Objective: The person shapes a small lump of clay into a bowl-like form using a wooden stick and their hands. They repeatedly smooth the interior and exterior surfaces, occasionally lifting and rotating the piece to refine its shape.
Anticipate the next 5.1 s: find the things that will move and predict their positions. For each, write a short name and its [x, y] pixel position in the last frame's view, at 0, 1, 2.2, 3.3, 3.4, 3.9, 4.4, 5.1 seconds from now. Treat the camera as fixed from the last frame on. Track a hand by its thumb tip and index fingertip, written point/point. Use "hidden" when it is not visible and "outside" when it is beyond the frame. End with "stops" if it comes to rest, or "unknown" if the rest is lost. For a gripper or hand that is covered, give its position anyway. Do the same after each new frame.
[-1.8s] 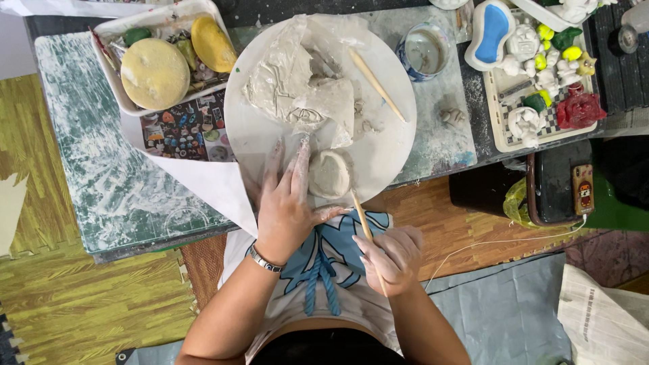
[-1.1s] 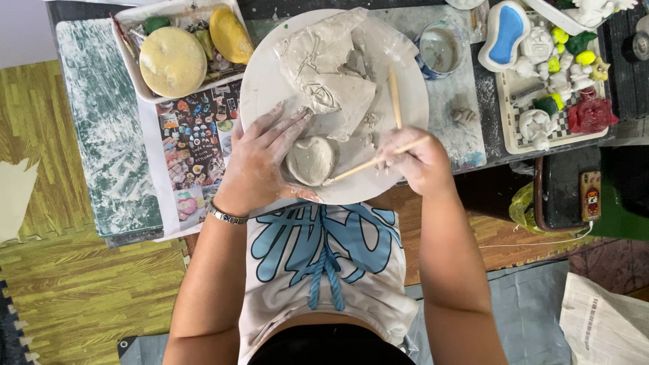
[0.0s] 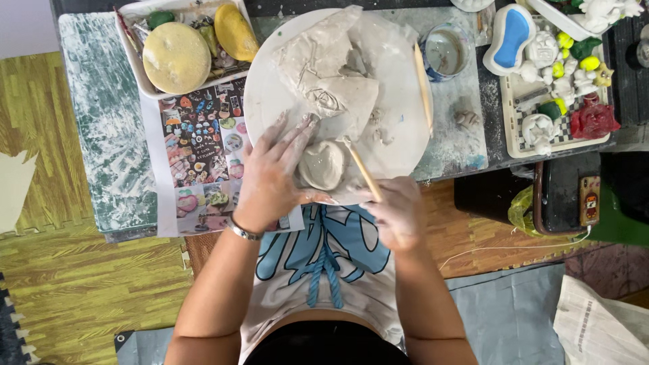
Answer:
wooden sculpting stick: [366, 176] [371, 178] [346, 189] [371, 175] [372, 180] [369, 172] [372, 167] [368, 181]
left hand: [332, 204]/[310, 126] [343, 197]/[308, 124] [328, 208]/[294, 126] [327, 208]/[301, 128] [327, 208]/[304, 129] [324, 209]/[304, 129] [325, 203]/[306, 132] [324, 187]/[306, 136]
right hand: [373, 212]/[370, 204] [334, 212]/[357, 200] [321, 224]/[343, 215] [330, 208]/[354, 193] [328, 212]/[354, 198] [325, 205]/[351, 188] [324, 199]/[353, 180] [316, 214]/[349, 191]

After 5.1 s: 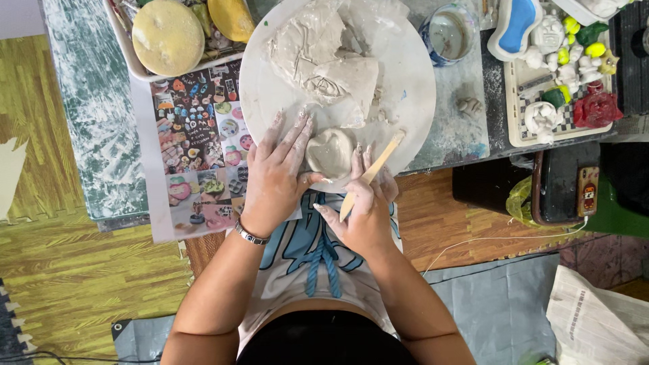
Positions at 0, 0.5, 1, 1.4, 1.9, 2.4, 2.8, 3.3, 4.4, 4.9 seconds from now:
wooden sculpting stick: [371, 174] [380, 160] [389, 165] [385, 170] [392, 168] [387, 164] [390, 160] [406, 167] [387, 164] [416, 179]
left hand: [325, 179]/[307, 126] [319, 173]/[309, 132] [325, 175]/[310, 128] [326, 177]/[310, 130] [328, 179]/[311, 130] [331, 182]/[311, 129] [332, 183]/[312, 129] [333, 185]/[313, 130] [331, 185]/[311, 131] [317, 175]/[296, 111]
right hand: [317, 207]/[351, 185] [324, 181]/[358, 166] [337, 182]/[367, 174] [343, 175]/[367, 177] [354, 170]/[372, 170] [335, 176]/[368, 167] [346, 176]/[370, 169] [357, 179]/[386, 172] [341, 186]/[365, 170] [370, 192]/[390, 187]

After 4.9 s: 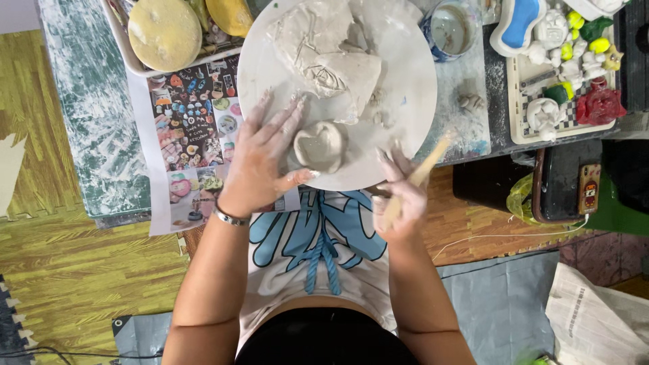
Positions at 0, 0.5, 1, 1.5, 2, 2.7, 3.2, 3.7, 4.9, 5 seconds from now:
small clay bowl: [318, 147] [317, 149] [318, 148] [319, 146] [317, 149] [316, 153] [316, 152] [317, 152] [320, 157] [320, 160]
wooden sculpting stick: [417, 178] [371, 155] [358, 179] [344, 179] [369, 159] [370, 143] [367, 141] [360, 135] [369, 157] [373, 162]
left hand: [317, 175]/[296, 109] [317, 179]/[308, 119] [302, 166]/[302, 117] [307, 170]/[303, 117] [311, 160]/[304, 118] [301, 162]/[301, 122] [297, 153]/[304, 126] [299, 155]/[302, 122] [300, 162]/[306, 133] [299, 171]/[304, 139]
right hand: [370, 192]/[390, 187] [324, 185]/[345, 166] [307, 201]/[335, 185] [297, 209]/[321, 184] [335, 171]/[348, 163] [328, 167]/[347, 152] [320, 182]/[344, 152] [319, 170]/[336, 144] [307, 177]/[345, 163] [309, 183]/[348, 169]

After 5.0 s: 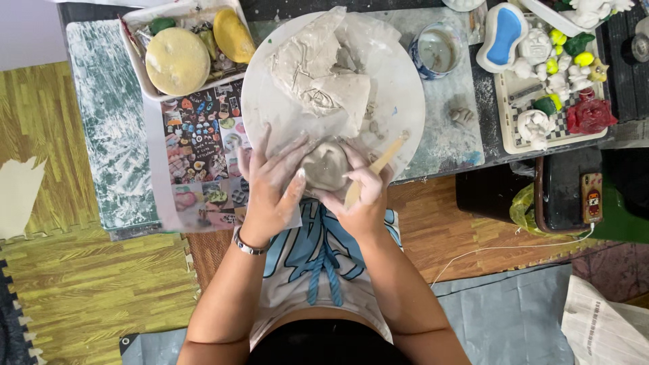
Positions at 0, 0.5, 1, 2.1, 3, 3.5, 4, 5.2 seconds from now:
small clay bowl: [324, 166] [317, 161] [323, 166] [336, 171] [335, 176] [331, 171] stops
wooden sculpting stick: [375, 167] [385, 172] [379, 162] [382, 171] [381, 187] [388, 185] [385, 174] [439, 189]
left hand: [305, 176]/[310, 147] [283, 135]/[323, 122] [299, 142]/[334, 130] [326, 178]/[323, 144] [326, 180]/[327, 149] [334, 196]/[326, 147] [325, 192]/[322, 143] [345, 204]/[320, 138]
right hand: [314, 189]/[351, 174] [310, 204]/[357, 178] [311, 200]/[354, 175] [331, 197]/[356, 179] [330, 207]/[356, 194] [345, 207]/[358, 183] [332, 188]/[364, 178] [439, 223]/[424, 183]

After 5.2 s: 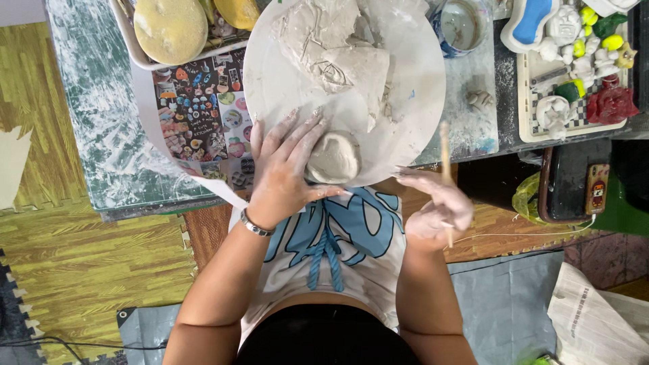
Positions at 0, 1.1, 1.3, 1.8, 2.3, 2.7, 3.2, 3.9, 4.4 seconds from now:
wooden sculpting stick: [446, 184] [384, 161] [378, 155] [381, 160] [420, 178] [382, 179] [373, 182] [370, 202] [368, 193]
left hand: [345, 195]/[321, 124] [324, 168]/[307, 120] [316, 158]/[315, 125] [303, 154]/[307, 122] [303, 151]/[310, 122] [339, 198]/[307, 121] stops
right hand: [445, 220]/[430, 177] [337, 196]/[359, 177] [331, 186]/[354, 171] [331, 188]/[357, 172] [419, 204]/[406, 169] [406, 179]/[387, 178] [386, 197]/[365, 184] [359, 220]/[358, 202] [360, 208]/[360, 197]

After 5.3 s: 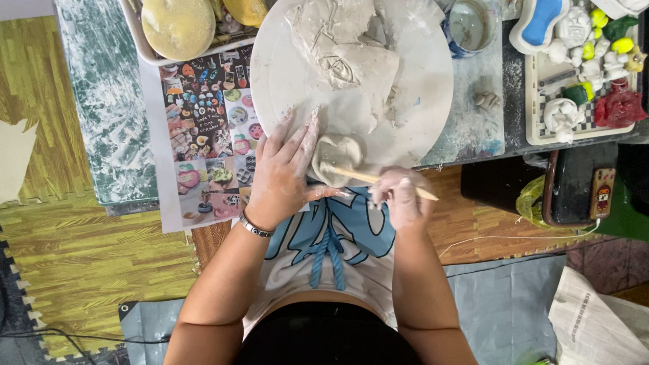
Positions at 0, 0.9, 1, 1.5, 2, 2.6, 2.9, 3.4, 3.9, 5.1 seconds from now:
wooden sculpting stick: [383, 184] [388, 184] [381, 175] [384, 174] [388, 178] [383, 170] [388, 169] [381, 173] [372, 192] [380, 207]
right hand: [409, 183]/[383, 187] [414, 185]/[388, 187] [404, 185]/[380, 184] [413, 188]/[388, 183] [421, 179]/[393, 183] [417, 179]/[391, 179] [425, 173]/[399, 173] [413, 179]/[389, 181] [364, 221]/[370, 206] [370, 225]/[369, 219]

